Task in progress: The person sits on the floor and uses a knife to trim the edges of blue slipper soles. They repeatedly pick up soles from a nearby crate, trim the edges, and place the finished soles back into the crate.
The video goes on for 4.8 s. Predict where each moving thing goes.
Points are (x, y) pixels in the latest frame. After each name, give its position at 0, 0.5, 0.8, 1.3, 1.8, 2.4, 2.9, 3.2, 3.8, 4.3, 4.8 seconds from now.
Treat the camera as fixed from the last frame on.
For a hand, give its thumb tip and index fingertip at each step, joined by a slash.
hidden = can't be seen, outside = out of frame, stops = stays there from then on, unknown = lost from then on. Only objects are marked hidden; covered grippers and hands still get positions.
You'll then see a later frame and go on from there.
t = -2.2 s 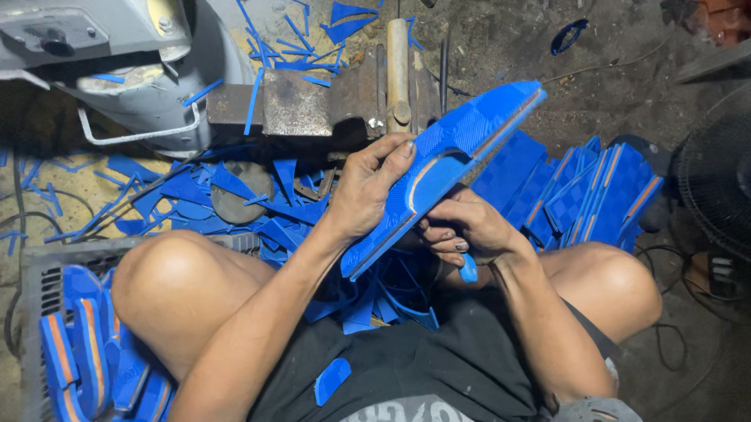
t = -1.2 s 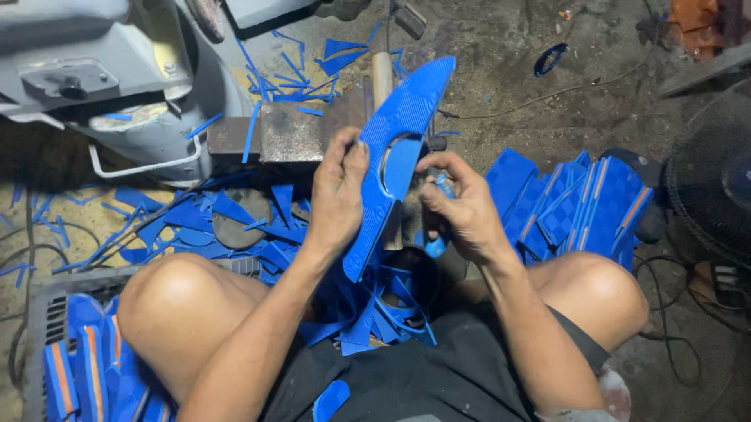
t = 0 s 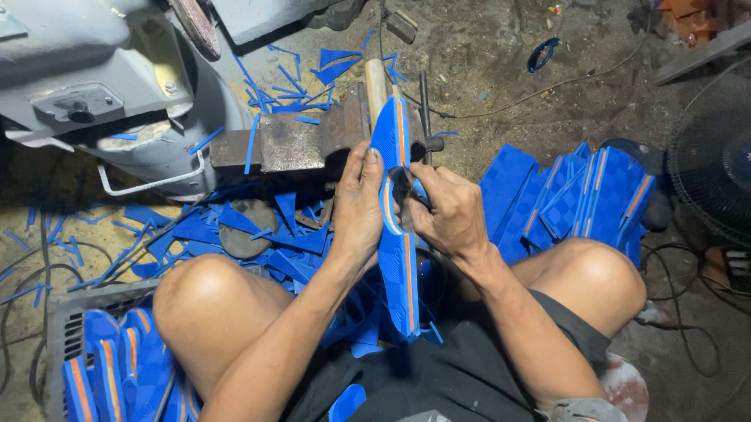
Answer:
blue-handled knife: (418, 190) (413, 189) (419, 180) (430, 162) (454, 146) (470, 151) (432, 198) (401, 232) (397, 232) (413, 215) (429, 197)
notched blue slipper sole with orange stripe: (394, 211) (394, 218) (397, 226) (400, 238) (393, 234) (372, 248) (331, 114) (341, 116) (336, 127) (377, 138) (376, 158)
left hand: (373, 153)/(386, 146) (374, 157)/(386, 148) (378, 163)/(396, 157) (388, 173)/(404, 166) (385, 172)/(396, 165) (392, 185)/(411, 185) (336, 135)/(347, 127) (316, 122)/(338, 120) (312, 127)/(336, 130) (355, 144)/(377, 154) (351, 140)/(365, 147)
right hand: (414, 198)/(412, 166) (408, 194)/(409, 173) (416, 186)/(418, 167) (413, 165)/(430, 152) (424, 154)/(423, 151) (449, 158)/(432, 137) (392, 202)/(413, 183) (398, 237)/(391, 208) (391, 231)/(395, 220) (400, 188)/(410, 184) (397, 211)/(398, 199)

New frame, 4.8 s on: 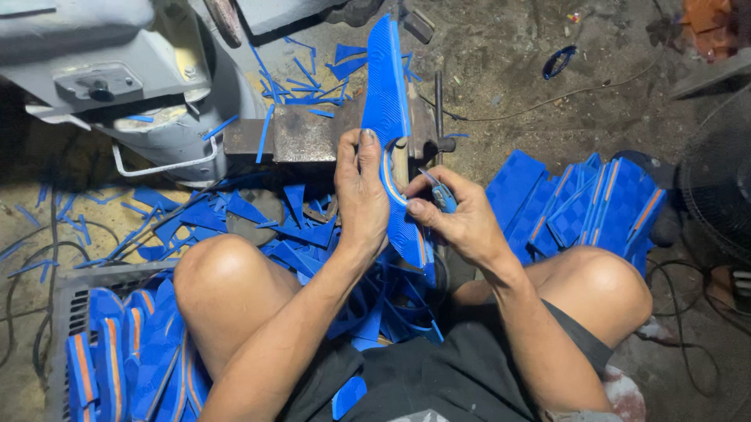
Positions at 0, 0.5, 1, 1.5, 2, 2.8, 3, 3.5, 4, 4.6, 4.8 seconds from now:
blue-handled knife: (441, 195) (465, 204) (426, 200) (424, 194) (448, 175) (489, 143) (503, 139) (421, 233) (400, 239) hidden hidden
notched blue slipper sole with orange stripe: (391, 152) (383, 162) (404, 191) (402, 197) (417, 226) (394, 235) (357, 145) (336, 109) (322, 118) (369, 141) (383, 150)
left hand: (367, 133)/(380, 141) (362, 122)/(383, 127) (384, 139)/(404, 154) (382, 149)/(402, 166) (406, 173)/(424, 179) (406, 182)/(411, 190) (333, 140)/(382, 139) (315, 112)/(313, 108) (300, 118)/(332, 117) (349, 138)/(375, 150) (367, 146)/(389, 156)
right hand: (409, 207)/(410, 195) (431, 211)/(427, 212) (421, 204)/(422, 181) (415, 205)/(426, 190) (427, 167)/(453, 165) (467, 143)/(451, 126) (485, 129)/(475, 124) (378, 245)/(405, 216) (399, 233)/(398, 226) (396, 213)/(403, 199) (399, 198)/(408, 185)

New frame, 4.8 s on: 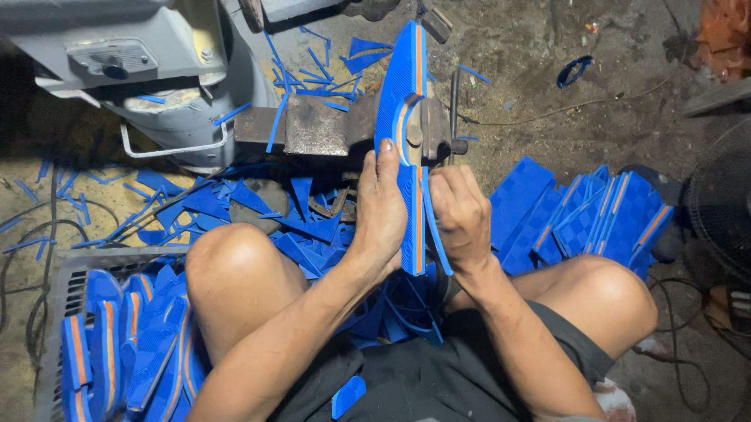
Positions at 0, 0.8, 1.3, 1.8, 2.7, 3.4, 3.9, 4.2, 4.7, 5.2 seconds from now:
blue-handled knife: hidden (457, 209) (465, 190) (453, 174) (474, 173) (695, 254) (720, 252) (633, 202) (481, 202) (416, 240)
notched blue slipper sole with orange stripe: (401, 148) (362, 129) (383, 118) (97, 266) hidden hidden hidden hidden hidden hidden
layered blue slipper sole with rectangular sheets: (519, 197) (519, 197) (519, 197) (519, 197) (519, 197) (519, 197) (533, 185) (541, 142) (410, 174) (357, 139)
left hand: (385, 143)/(407, 154) (354, 122)/(356, 121) (393, 133)/(372, 95) (129, 365)/(76, 344) (11, 421)/outside (508, 233)/(493, 209) (549, 216)/(517, 194) (531, 225)/(504, 180) (394, 140)/(408, 137) (318, 120)/(351, 118)
right hand: (415, 199)/(425, 186) (432, 199)/(418, 194) (445, 175)/(431, 183) (423, 169)/(425, 175) (446, 174)/(444, 182) (725, 209)/(692, 232) outside/(719, 223) (593, 178)/(599, 174) (444, 202)/(451, 184) (412, 240)/(401, 217)

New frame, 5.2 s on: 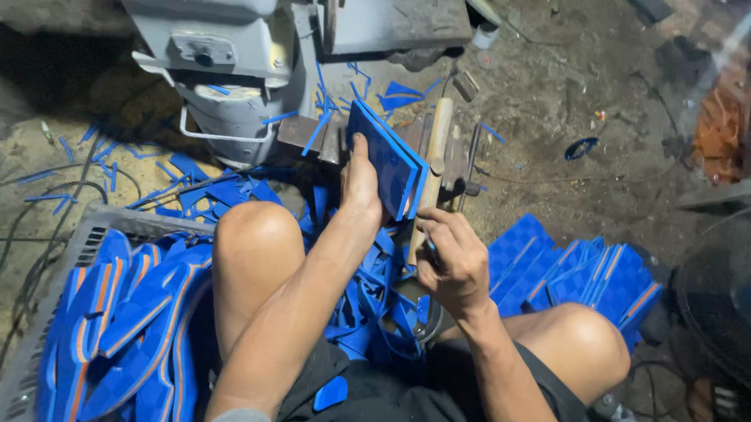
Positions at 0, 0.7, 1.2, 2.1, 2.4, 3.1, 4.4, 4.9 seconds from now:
blue-handled knife: (431, 247) (463, 232) (487, 220) (484, 215) (483, 217) (484, 210) (500, 252) (501, 231)
layered blue slipper sole with rectangular sheets: (387, 158) (400, 161) (400, 171) (401, 158) (400, 158) (404, 163) (448, 188) (445, 187)
left hand: (357, 135)/(384, 141) (365, 139)/(394, 146) (367, 148)/(389, 157) (374, 145)/(401, 150) (372, 145)/(396, 150) (381, 144)/(389, 151) (428, 178)/(446, 186) (421, 180)/(442, 186)
right hand: (426, 248)/(422, 223) (427, 221)/(427, 199) (437, 207)/(437, 203) (436, 210)/(431, 203) (433, 209)/(432, 204) (426, 217)/(427, 202) (447, 270)/(447, 250) (448, 233)/(446, 223)

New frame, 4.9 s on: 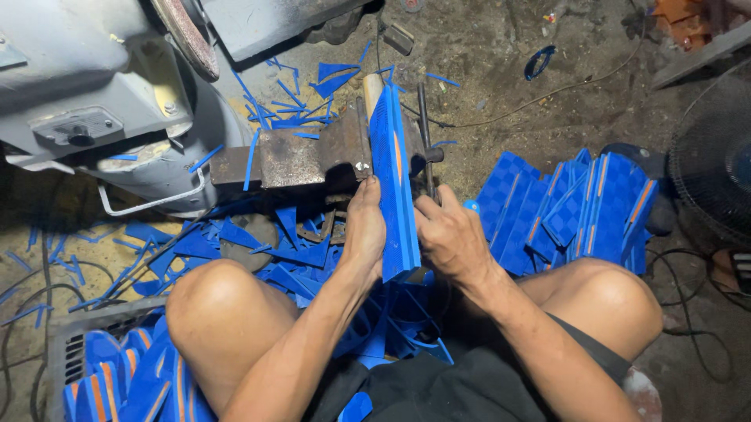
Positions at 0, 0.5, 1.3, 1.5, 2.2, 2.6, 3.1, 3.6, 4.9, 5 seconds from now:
blue-handled knife: (468, 207) (469, 193) hidden hidden hidden hidden hidden hidden (472, 183) (458, 187)
layered blue slipper sole with rectangular sheets: (394, 182) (395, 182) (392, 192) (392, 197) (396, 224) (395, 228) (388, 226) (390, 236) (353, 263) (363, 282)
left hand: (371, 178)/(396, 175) (372, 178)/(396, 176) (370, 187)/(392, 192) (369, 181)/(390, 193) (378, 195)/(401, 204) (378, 198)/(398, 202) (374, 191)/(396, 209) (368, 181)/(400, 193) (365, 207)/(390, 223) (388, 215)/(403, 231)
right hand: (415, 227)/(409, 218) (414, 206)/(413, 203) (419, 181)/(405, 169) (418, 187)/(401, 170) (430, 198)/(410, 183) (421, 178)/(411, 173) (400, 167)/(413, 164) (403, 191)/(413, 185) (442, 185)/(430, 179) (437, 191)/(420, 164)

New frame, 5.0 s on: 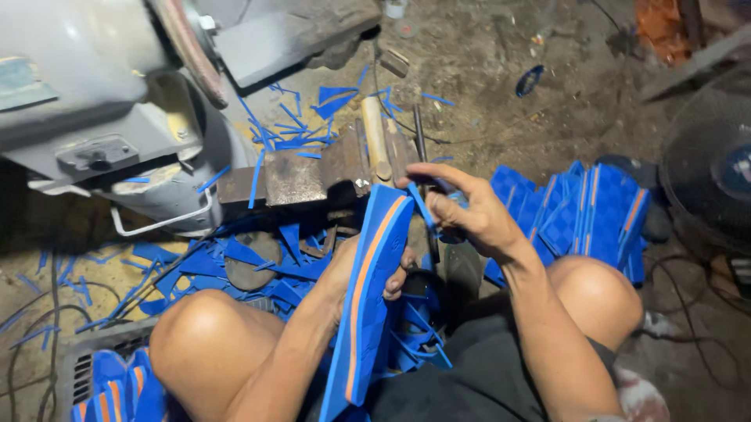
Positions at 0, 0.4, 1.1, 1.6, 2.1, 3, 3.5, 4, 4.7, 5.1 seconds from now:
blue-handled knife: (453, 199) (462, 201) (395, 267) (438, 226) (444, 225) hidden hidden hidden hidden hidden
layered blue slipper sole with rectangular sheets: (366, 293) (325, 213) (318, 186) (350, 198) (357, 198) (375, 197) (397, 210) (406, 221) (396, 230) (395, 232)
left hand: (388, 228)/(403, 243) (365, 215)/(382, 201) (288, 183)/(319, 174) (312, 185)/(349, 186) (320, 189)/(345, 190) (348, 187)/(367, 185) (377, 198)/(393, 200) (386, 212)/(406, 215) (378, 210)/(391, 220) (377, 210)/(390, 218)
right hand: (433, 203)/(416, 179) (449, 181)/(438, 179) (390, 256)/(383, 234) (380, 246)/(382, 228) (389, 243)/(390, 234) (398, 248)/(406, 235) (408, 231)/(419, 222) (409, 216)/(415, 207) (413, 220)/(410, 214) (396, 194)/(401, 190)

